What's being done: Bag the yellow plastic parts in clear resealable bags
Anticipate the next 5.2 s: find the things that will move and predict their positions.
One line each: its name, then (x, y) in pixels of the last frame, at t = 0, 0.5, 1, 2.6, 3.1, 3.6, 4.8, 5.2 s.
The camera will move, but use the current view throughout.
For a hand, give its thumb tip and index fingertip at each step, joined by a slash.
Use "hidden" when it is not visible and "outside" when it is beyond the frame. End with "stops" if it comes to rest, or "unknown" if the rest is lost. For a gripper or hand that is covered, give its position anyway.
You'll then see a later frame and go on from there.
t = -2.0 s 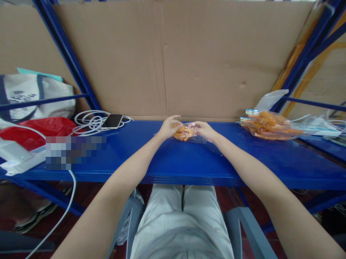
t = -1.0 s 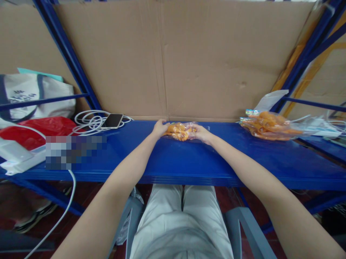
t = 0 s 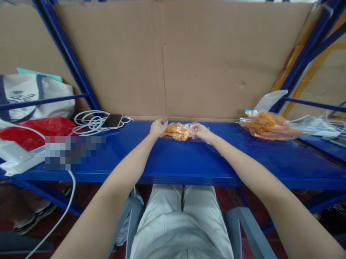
clear resealable bag with colorful header: (180, 132) (180, 132) (179, 131) (179, 133) (181, 134) (184, 140) (188, 143) (189, 143)
bunch of yellow plastic parts: (178, 132) (178, 132) (177, 131) (179, 134) (181, 134) (184, 140) (189, 142) (189, 142)
left hand: (166, 122)/(165, 124) (166, 123)/(166, 124) (166, 125)/(169, 125) (174, 126)/(176, 129) (174, 126)/(174, 130) (185, 132)/(180, 138) (180, 128)/(178, 130) (182, 126)/(179, 129)
right hand: (187, 134)/(190, 128) (187, 135)/(190, 128) (186, 137)/(186, 130) (194, 126)/(195, 130) (198, 122)/(198, 125) (200, 123)/(201, 125) (201, 126)/(203, 129) (203, 128)/(203, 128)

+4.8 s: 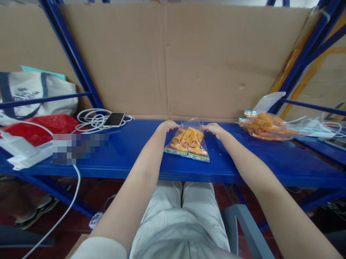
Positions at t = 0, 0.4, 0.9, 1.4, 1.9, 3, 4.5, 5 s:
clear resealable bag with colorful header: (188, 142) (189, 141) (189, 139) (189, 141) (188, 140) (187, 143) hidden (260, 113)
bunch of yellow plastic parts: (189, 141) (189, 141) (189, 140) (189, 141) (188, 139) (187, 142) hidden (259, 112)
left hand: (181, 127)/(179, 129) (182, 126)/(179, 128) (177, 128)/(176, 126) (174, 129)/(177, 126) (170, 130)/(176, 131) (178, 133)/(184, 136) (174, 120)/(179, 115) (176, 124)/(180, 117)
right hand: (201, 126)/(202, 129) (203, 128)/(202, 128) (202, 128)/(204, 125) (198, 129)/(199, 125) (203, 130)/(198, 132) (196, 132)/(200, 132) unknown

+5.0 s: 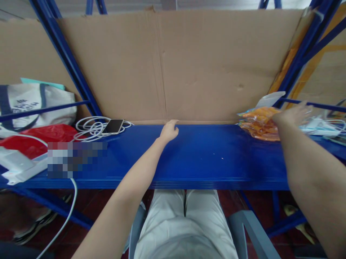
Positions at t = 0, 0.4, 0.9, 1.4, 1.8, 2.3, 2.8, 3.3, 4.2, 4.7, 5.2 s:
left hand: (175, 128)/(179, 121) (174, 133)/(173, 124) (132, 131)/(117, 123) (122, 130)/(107, 127) (162, 123)/(162, 121) (180, 132)/(183, 134) (178, 132)/(181, 133) stops

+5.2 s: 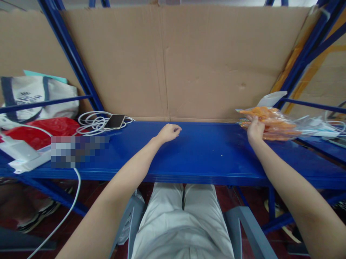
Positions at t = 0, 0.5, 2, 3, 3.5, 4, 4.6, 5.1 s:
clear resealable bag with colorful header: (262, 114) (238, 116) (210, 136) (198, 126) (197, 121) (202, 115) (203, 118) (207, 116)
bunch of yellow plastic parts: (260, 113) (234, 116) (208, 135) (198, 126) (197, 122) (202, 119) (204, 121) (205, 119)
left hand: (179, 130)/(182, 133) (179, 132)/(182, 133) (195, 144)/(198, 134) (192, 141)/(199, 131) (182, 119)/(183, 119) (190, 110)/(187, 105) (195, 114)/(196, 116) (195, 119)/(197, 117)
right hand: (257, 116)/(246, 116) (234, 120)/(230, 121) (219, 132)/(229, 137) (206, 136)/(203, 137) (205, 118)/(206, 117) (211, 104)/(211, 106) (211, 115)/(213, 113) (221, 108)/(218, 111)

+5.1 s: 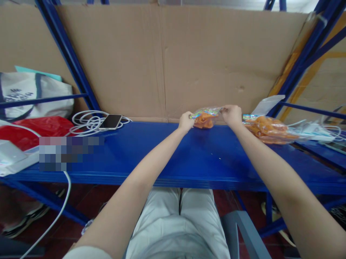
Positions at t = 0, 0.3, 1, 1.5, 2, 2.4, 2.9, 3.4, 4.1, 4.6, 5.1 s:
clear resealable bag with colorful header: (205, 117) (207, 114) (204, 86) (187, 115) (187, 120) (185, 122) (186, 124) (189, 124) (184, 129) (187, 130) (189, 134)
bunch of yellow plastic parts: (204, 121) (206, 125) (206, 136) stops
left hand: (193, 120)/(196, 119) (197, 110)/(197, 114) (171, 81)/(181, 88) (171, 118)/(173, 122) (174, 116)/(177, 123) (174, 119)/(175, 121) (170, 110)/(176, 122) (173, 114)/(177, 122) (169, 121)/(166, 114) (172, 123)/(171, 110) (176, 125)/(177, 112)
right hand: (219, 110)/(217, 113) (217, 98)/(219, 103) (227, 71)/(225, 72) (194, 121)/(201, 126) (201, 123)/(207, 118) (198, 122)/(201, 123) (202, 114)/(202, 122) (204, 115)/(205, 122) (198, 123)/(201, 121) (198, 122)/(198, 111) (201, 117)/(203, 109)

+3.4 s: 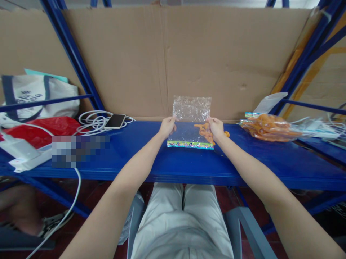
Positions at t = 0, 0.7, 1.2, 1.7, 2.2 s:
clear resealable bag with colorful header: (191, 123) (186, 128) (189, 129) (191, 132) (202, 123)
left hand: (176, 114)/(179, 121) (171, 120)/(169, 113) (174, 122)/(174, 109) (178, 124)/(179, 111) (185, 121)/(179, 107)
right hand: (205, 114)/(207, 121) (200, 122)/(203, 119) (200, 120)/(200, 110) (203, 116)/(205, 108) (216, 111)/(222, 102)

